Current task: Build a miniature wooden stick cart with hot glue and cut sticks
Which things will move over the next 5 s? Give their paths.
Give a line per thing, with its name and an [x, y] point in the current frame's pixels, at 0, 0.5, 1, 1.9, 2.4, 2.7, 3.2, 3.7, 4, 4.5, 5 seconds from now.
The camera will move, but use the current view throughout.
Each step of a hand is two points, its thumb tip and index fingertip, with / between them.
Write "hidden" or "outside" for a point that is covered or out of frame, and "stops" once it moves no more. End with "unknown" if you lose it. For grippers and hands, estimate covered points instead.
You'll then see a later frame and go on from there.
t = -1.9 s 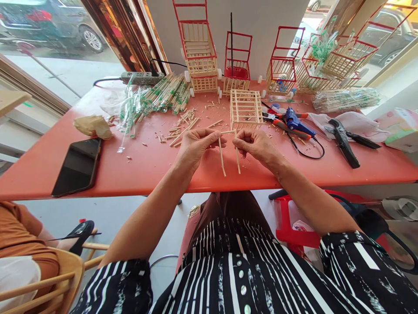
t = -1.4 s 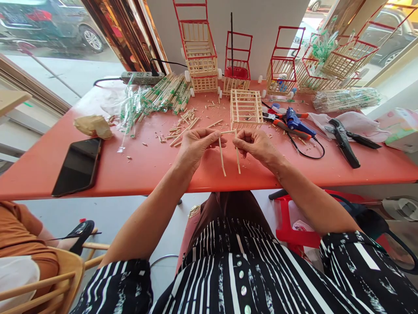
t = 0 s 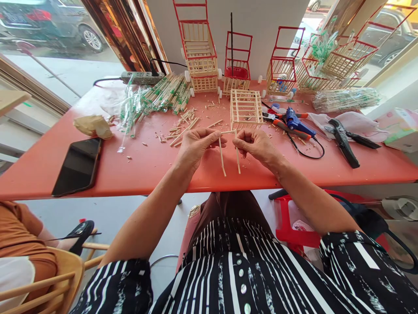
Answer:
U-shaped wooden stick frame: [229, 150] [229, 150] [229, 150] [232, 127] [234, 127] [234, 130] stops
left hand: [227, 130]/[222, 136] [226, 130]/[222, 136] [226, 129]/[221, 135] [230, 104]/[226, 113] [228, 107]/[228, 116] [229, 110]/[229, 119] [229, 111]/[228, 120] [230, 111]/[228, 120] [229, 112]/[228, 120] [229, 111]/[228, 120] [230, 107]/[226, 119]
right hand: [230, 140]/[238, 146] [230, 140]/[238, 146] [230, 140]/[238, 145] [233, 112]/[243, 123] [232, 113]/[243, 124] [232, 117]/[243, 128] stops

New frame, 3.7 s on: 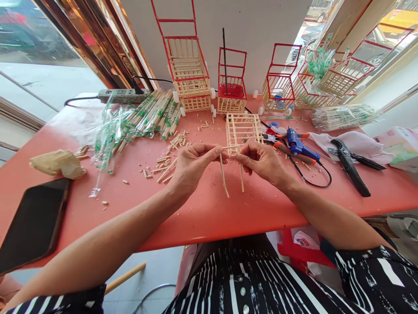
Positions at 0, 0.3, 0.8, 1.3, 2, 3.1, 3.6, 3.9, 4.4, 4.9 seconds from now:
left hand: [227, 146]/[225, 153] [226, 147]/[225, 153] [226, 146]/[225, 153] [227, 143]/[223, 151] [228, 145]/[223, 151] [233, 149]/[227, 149] stops
right hand: [231, 156]/[242, 161] [231, 155]/[242, 161] [230, 155]/[241, 161] [230, 155]/[241, 160] [231, 155]/[241, 160] [227, 158]/[236, 164] [226, 161]/[236, 166] [225, 163]/[236, 167] [225, 163]/[233, 167] [227, 159]/[232, 166]

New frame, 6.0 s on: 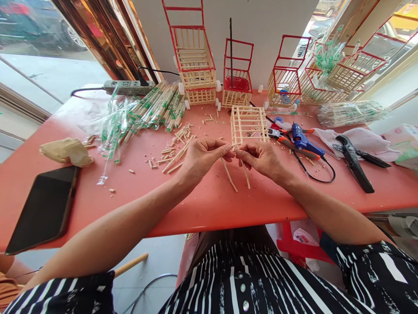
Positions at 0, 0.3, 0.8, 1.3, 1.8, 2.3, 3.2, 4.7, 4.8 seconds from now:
unpainted wooden stick basket: [250, 125] [250, 125] [250, 125] [250, 125] [250, 124] [257, 115] stops
left hand: [241, 145]/[234, 152] [240, 144]/[234, 152] [236, 145]/[234, 152] [229, 148]/[229, 149] [231, 148]/[228, 150] [229, 149]/[226, 153] [224, 154]/[221, 157] [222, 151]/[226, 153] [229, 156]/[235, 158]
right hand: [233, 151]/[237, 160] [233, 151]/[237, 160] [232, 151]/[237, 159] [231, 151]/[236, 160] [236, 144]/[239, 158] [241, 139]/[238, 139] [244, 156]/[257, 162] [253, 158]/[257, 163] [256, 155]/[258, 164]

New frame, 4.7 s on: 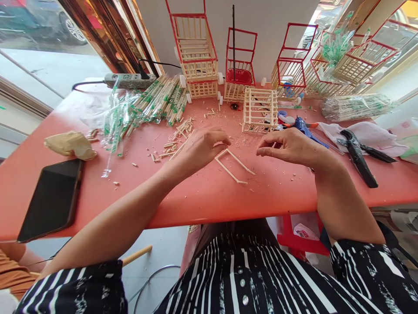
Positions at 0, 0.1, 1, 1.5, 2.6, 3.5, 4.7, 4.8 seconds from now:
U-shaped wooden stick frame: [234, 166] [234, 166] [234, 166] [234, 166] [238, 166] [244, 165] [233, 161] [233, 161]
left hand: [225, 145]/[229, 147] [231, 150]/[237, 152] [217, 125]/[216, 130] [214, 157]/[219, 158] [222, 168]/[221, 173] [220, 154]/[224, 157] [237, 152]/[234, 155] [238, 150]/[235, 154]
right hand: [256, 152]/[260, 157] [258, 149]/[260, 158] [324, 81]/[318, 72] [260, 188]/[255, 180] [264, 159]/[260, 156] [256, 153]/[257, 150] [236, 144]/[236, 144] [236, 144]/[237, 146]

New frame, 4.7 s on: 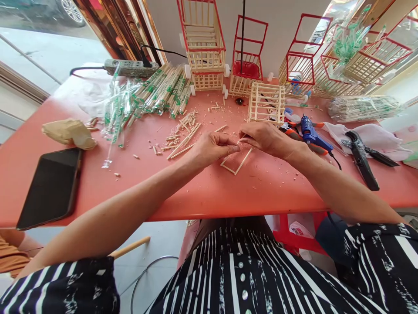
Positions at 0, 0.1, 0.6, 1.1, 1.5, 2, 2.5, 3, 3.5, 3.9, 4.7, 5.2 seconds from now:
left hand: [241, 149]/[238, 152] [242, 147]/[239, 151] [224, 149]/[228, 148] [226, 153]/[226, 156] [232, 163]/[233, 166] [237, 147]/[237, 142] [233, 144]/[234, 147] [236, 142]/[236, 144] [258, 162]/[251, 153] [252, 158]/[248, 161] [219, 130]/[220, 126] [203, 117]/[209, 109]
right hand: [240, 141]/[240, 141] [239, 140]/[241, 142] [238, 141]/[236, 147] [246, 143]/[241, 129] [250, 146]/[248, 147] [257, 137]/[262, 148] [258, 148]/[249, 142] [258, 143]/[260, 145] [257, 146]/[260, 149] [258, 151]/[258, 152] [369, 88]/[354, 87] [398, 74]/[366, 88]

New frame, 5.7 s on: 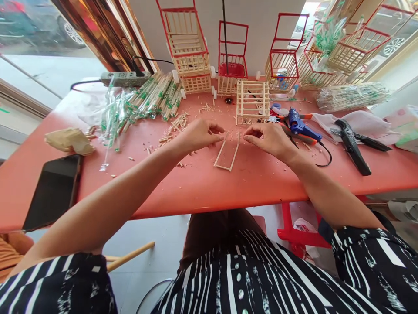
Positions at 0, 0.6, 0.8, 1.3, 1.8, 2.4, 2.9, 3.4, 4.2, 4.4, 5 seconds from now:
left hand: [223, 141]/[224, 136] [226, 141]/[224, 143] [225, 143]/[222, 145] [224, 145]/[220, 146] [221, 169]/[224, 170] [223, 176]/[226, 178] [224, 174]/[226, 181] [223, 174]/[224, 181] [222, 148]/[221, 150] [224, 147]/[221, 149] [223, 147]/[222, 146]
right hand: [243, 138]/[243, 140] [235, 141]/[238, 142] [234, 143]/[238, 144] [233, 144]/[237, 146] [239, 140]/[240, 141] [239, 165]/[241, 166] [238, 172]/[239, 177] [241, 172]/[240, 179] [237, 142]/[234, 142] stops

